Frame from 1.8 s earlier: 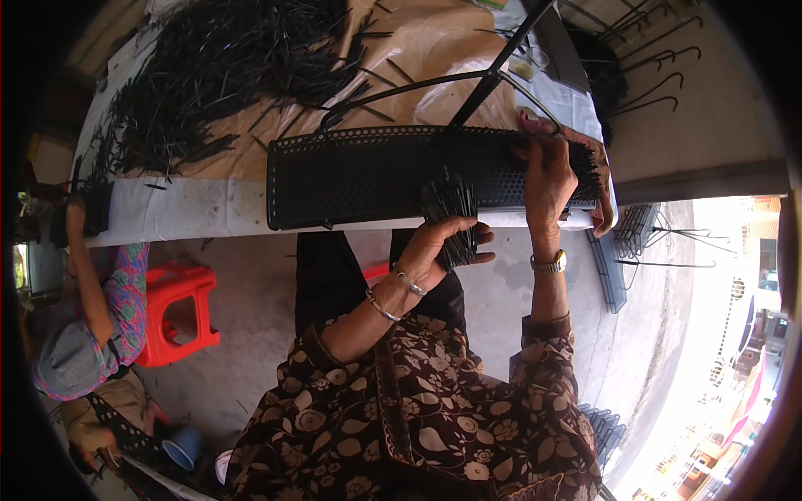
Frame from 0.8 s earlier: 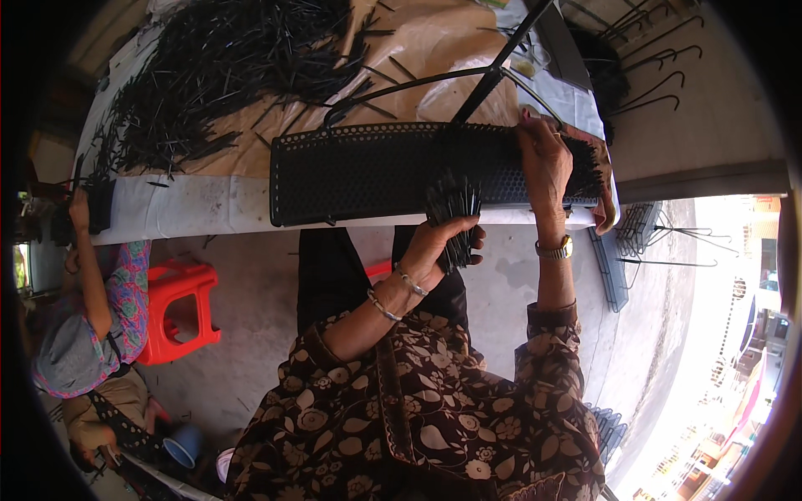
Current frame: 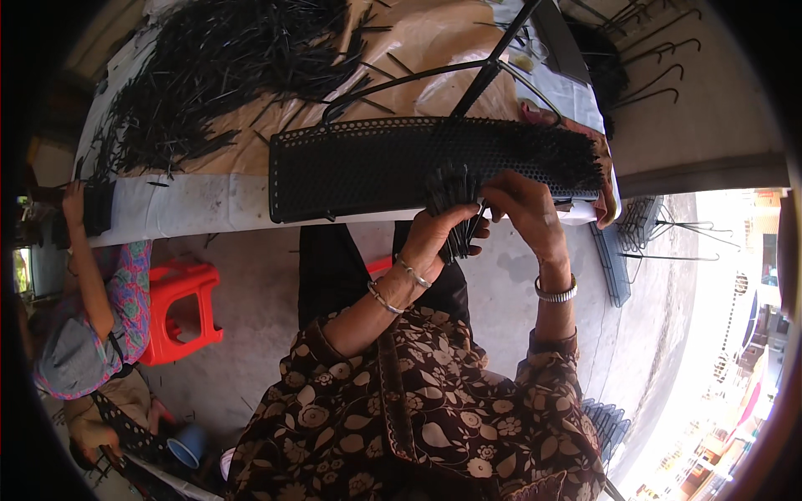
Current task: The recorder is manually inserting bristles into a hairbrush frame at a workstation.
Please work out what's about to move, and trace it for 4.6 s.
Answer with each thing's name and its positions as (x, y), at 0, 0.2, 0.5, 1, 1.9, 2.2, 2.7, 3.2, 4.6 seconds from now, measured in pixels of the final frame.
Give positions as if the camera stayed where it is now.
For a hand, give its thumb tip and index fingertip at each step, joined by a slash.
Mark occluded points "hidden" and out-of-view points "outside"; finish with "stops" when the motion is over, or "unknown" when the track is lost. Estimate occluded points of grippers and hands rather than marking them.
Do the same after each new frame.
left hand: (473, 205)/(479, 207) (477, 209)/(479, 211) (474, 209)/(475, 213) (470, 209)/(472, 211) (476, 219)/(479, 220) (479, 219)/(480, 222) (477, 219)/(480, 221) (479, 222)/(481, 225) (484, 217)/(482, 220)
right hand: (489, 193)/(487, 194) (496, 184)/(493, 185) (499, 187)/(495, 185) (550, 144)/(550, 140) (523, 134)/(523, 128) (524, 132)/(526, 124) (524, 145)/(527, 131) (527, 151)/(529, 136) (548, 145)/(552, 143)

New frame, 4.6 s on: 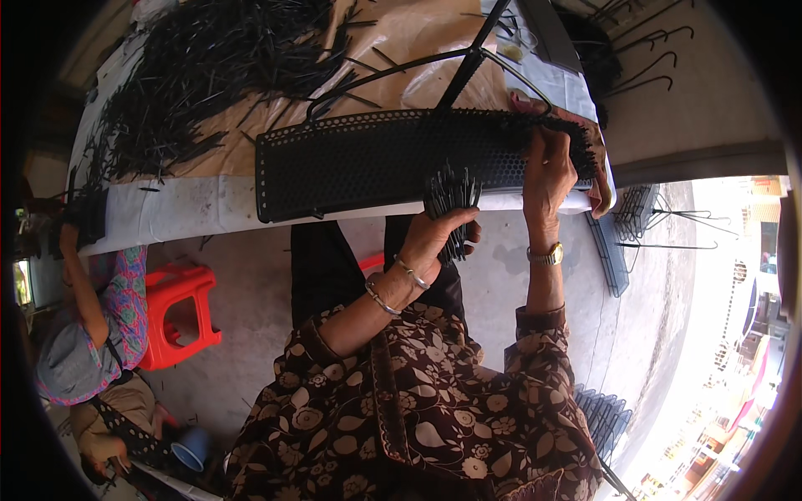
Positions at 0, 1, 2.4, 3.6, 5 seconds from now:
left hand: (474, 209)/(473, 212) (472, 211)/(472, 215) (475, 213)/(476, 216) (464, 203)/(464, 205) (460, 201)/(467, 203)
right hand: (538, 134)/(542, 133) (509, 158)/(512, 151) (511, 163)/(512, 152) (533, 175)/(534, 171) (494, 113)/(495, 106)

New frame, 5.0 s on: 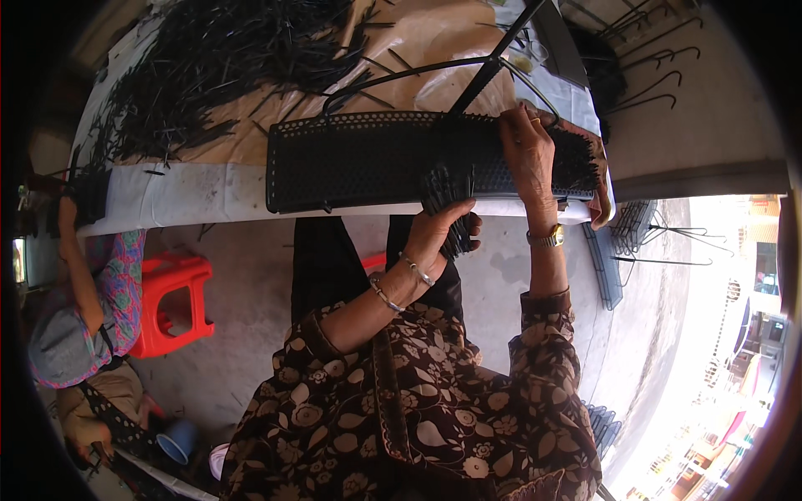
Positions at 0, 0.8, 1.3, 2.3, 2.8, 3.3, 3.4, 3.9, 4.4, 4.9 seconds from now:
right hand: (505, 120)/(507, 114) (515, 114)/(516, 111) (510, 109)/(511, 109) (517, 122)/(515, 118) (510, 126)/(512, 120) (497, 156)/(505, 142) (480, 181)/(480, 171) (534, 149)/(538, 146) (513, 132)/(513, 125) (476, 188)/(476, 186)

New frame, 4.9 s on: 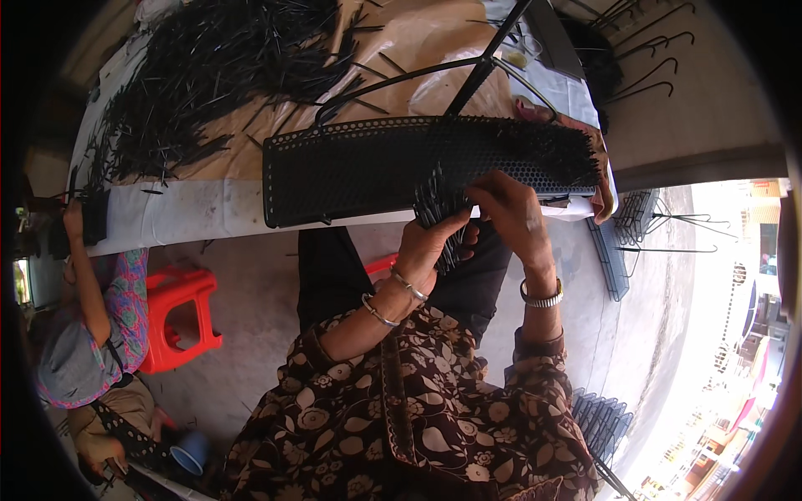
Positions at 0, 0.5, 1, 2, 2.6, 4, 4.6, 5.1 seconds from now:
bundle of black plastic bristles: (442, 219) (442, 222) (446, 225) (444, 224) (445, 227) (446, 233) stops
left hand: (465, 213)/(465, 215) (463, 214)/(468, 215) (460, 211)/(468, 213) (462, 214)/(464, 217) (464, 220)/(466, 221) (468, 227)/(471, 231) stops
right hand: (475, 192)/(476, 190) (481, 199)/(477, 199) (544, 145)/(546, 141) (517, 139)/(516, 133) (520, 134)/(520, 128) (508, 123)/(512, 120) (516, 133)/(516, 125) (520, 134)/(521, 128)

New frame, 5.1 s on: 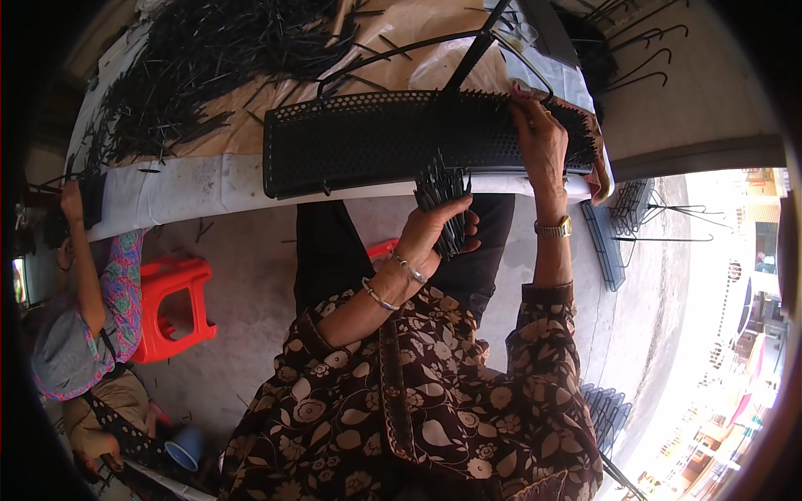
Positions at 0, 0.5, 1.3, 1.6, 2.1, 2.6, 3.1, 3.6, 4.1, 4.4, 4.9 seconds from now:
bundle of black plastic bristles: (445, 204) (443, 202) (438, 201) (440, 201) (440, 202) (439, 201) (441, 197) (433, 200) (435, 198) (435, 196) (426, 197)
left hand: (466, 197)/(470, 202) (465, 195)/(470, 201) (454, 192)/(464, 198) (458, 192)/(465, 198) (462, 194)/(466, 198) (461, 195)/(462, 199) (465, 194)/(467, 195) (451, 188)/(453, 191) (457, 189)/(456, 195) (459, 191)/(460, 195) (443, 185)/(447, 189)
right hand: (517, 109)/(518, 104) (520, 113)/(522, 108) (516, 111)/(516, 104) (526, 107)/(525, 93) (516, 112)/(514, 100) (499, 140)/(499, 131) (478, 171)/(477, 172) (549, 126)/(550, 124) (517, 123)/(522, 114) (470, 171)/(469, 161) (519, 96)/(525, 94)

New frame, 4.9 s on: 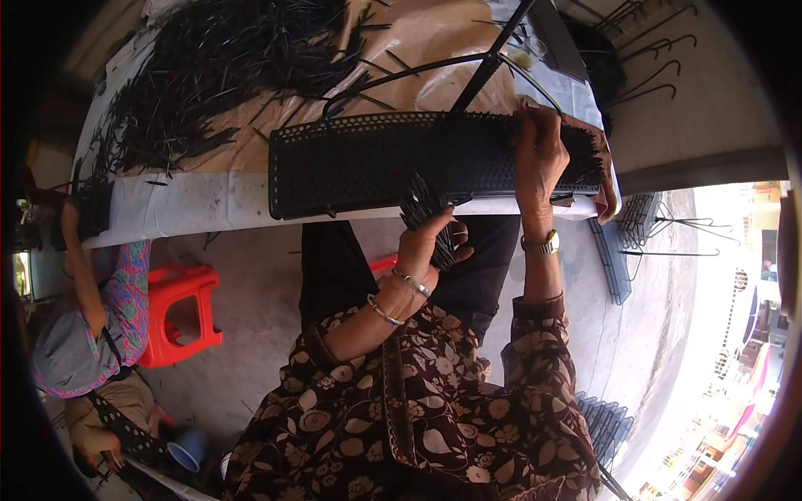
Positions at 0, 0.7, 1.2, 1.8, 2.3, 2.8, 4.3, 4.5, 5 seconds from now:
right hand: (525, 117)/(531, 115) (479, 150)/(483, 140) (466, 191)/(465, 187) (532, 138)/(535, 132) (506, 123)/(504, 110) (470, 183)/(467, 177) (468, 181)/(468, 175) (509, 142)/(510, 138) (500, 108)/(504, 105)

